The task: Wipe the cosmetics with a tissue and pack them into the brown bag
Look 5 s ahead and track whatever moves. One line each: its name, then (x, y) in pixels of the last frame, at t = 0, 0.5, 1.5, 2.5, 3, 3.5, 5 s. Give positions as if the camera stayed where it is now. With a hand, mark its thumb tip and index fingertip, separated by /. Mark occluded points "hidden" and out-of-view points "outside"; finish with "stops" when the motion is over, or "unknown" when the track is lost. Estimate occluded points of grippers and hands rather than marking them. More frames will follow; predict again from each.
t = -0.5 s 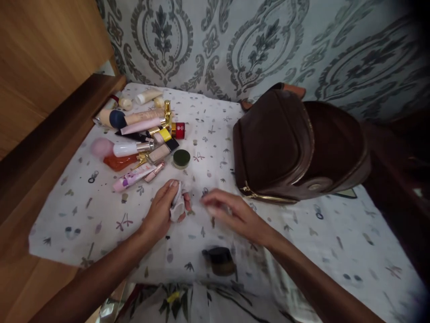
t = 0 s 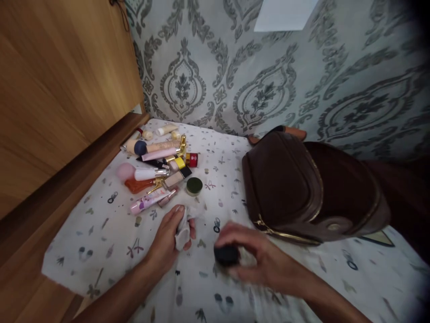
white tissue: (183, 230) (180, 233) (193, 234) (207, 225) (236, 243) (238, 245) hidden
small black-lidded jar: (227, 255) (199, 171) stops
green-lidded jar: (194, 187) (194, 187) (199, 187) (310, 183) (257, 238) (250, 214) (233, 230)
left hand: (190, 207)/(188, 216) (187, 205)/(185, 214) (201, 215)/(195, 229) (216, 205)/(208, 209) (268, 205)/(268, 201) (237, 197)/(249, 199) unknown
right hand: (226, 266)/(217, 247) (203, 170)/(199, 171) (193, 193)/(198, 182) (303, 198)/(321, 170) (249, 266)/(252, 225) (246, 228)/(261, 206) (230, 251)/(237, 220)

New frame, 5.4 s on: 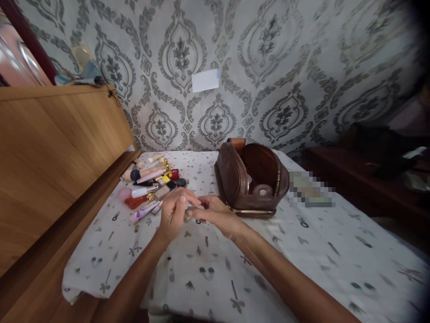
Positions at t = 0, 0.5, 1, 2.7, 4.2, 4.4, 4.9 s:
white tissue: (183, 203) (173, 208) (181, 209) (185, 212) (187, 207) (185, 203) (181, 192)
green-lidded jar: (189, 213) (192, 208) (266, 126) hidden hidden hidden hidden
red jar with gold lid: (174, 174) (174, 174) (174, 174) (174, 174) (174, 173) (175, 173) (175, 184)
left hand: (185, 192)/(197, 206) (154, 174)/(169, 196) (175, 186)/(181, 204) (183, 187)/(184, 203) (182, 218)/(192, 200) (179, 207)/(191, 198) (175, 191)/(183, 183)
right hand: (185, 212)/(192, 213) (195, 219)/(190, 201) (259, 134)/(264, 123) (241, 137)/(244, 139) (175, 180)/(173, 172) (175, 179)/(173, 171) (172, 200)/(173, 192)

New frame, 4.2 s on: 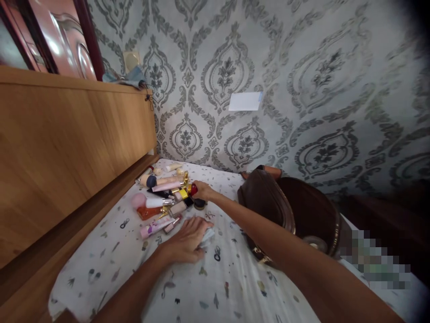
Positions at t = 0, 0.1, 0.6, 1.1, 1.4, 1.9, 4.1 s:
white tissue: (207, 236) (205, 231) (209, 220) (190, 216) (198, 218) (192, 212) (201, 226)
red jar with gold lid: (193, 189) (193, 188) (195, 203) (199, 229) (209, 219) (197, 227) (210, 219)
left hand: (199, 249)/(215, 230) (198, 234)/(213, 227) (203, 218)/(212, 210) (193, 207)/(192, 204) (196, 211)/(201, 204) (191, 207)/(195, 212) (203, 218)/(214, 214)
right hand: (193, 198)/(192, 188) (193, 196)/(192, 186) (193, 224)/(196, 215) (191, 239)/(198, 216) (200, 227)/(206, 210) (198, 241)/(194, 219) (212, 227)/(217, 216)

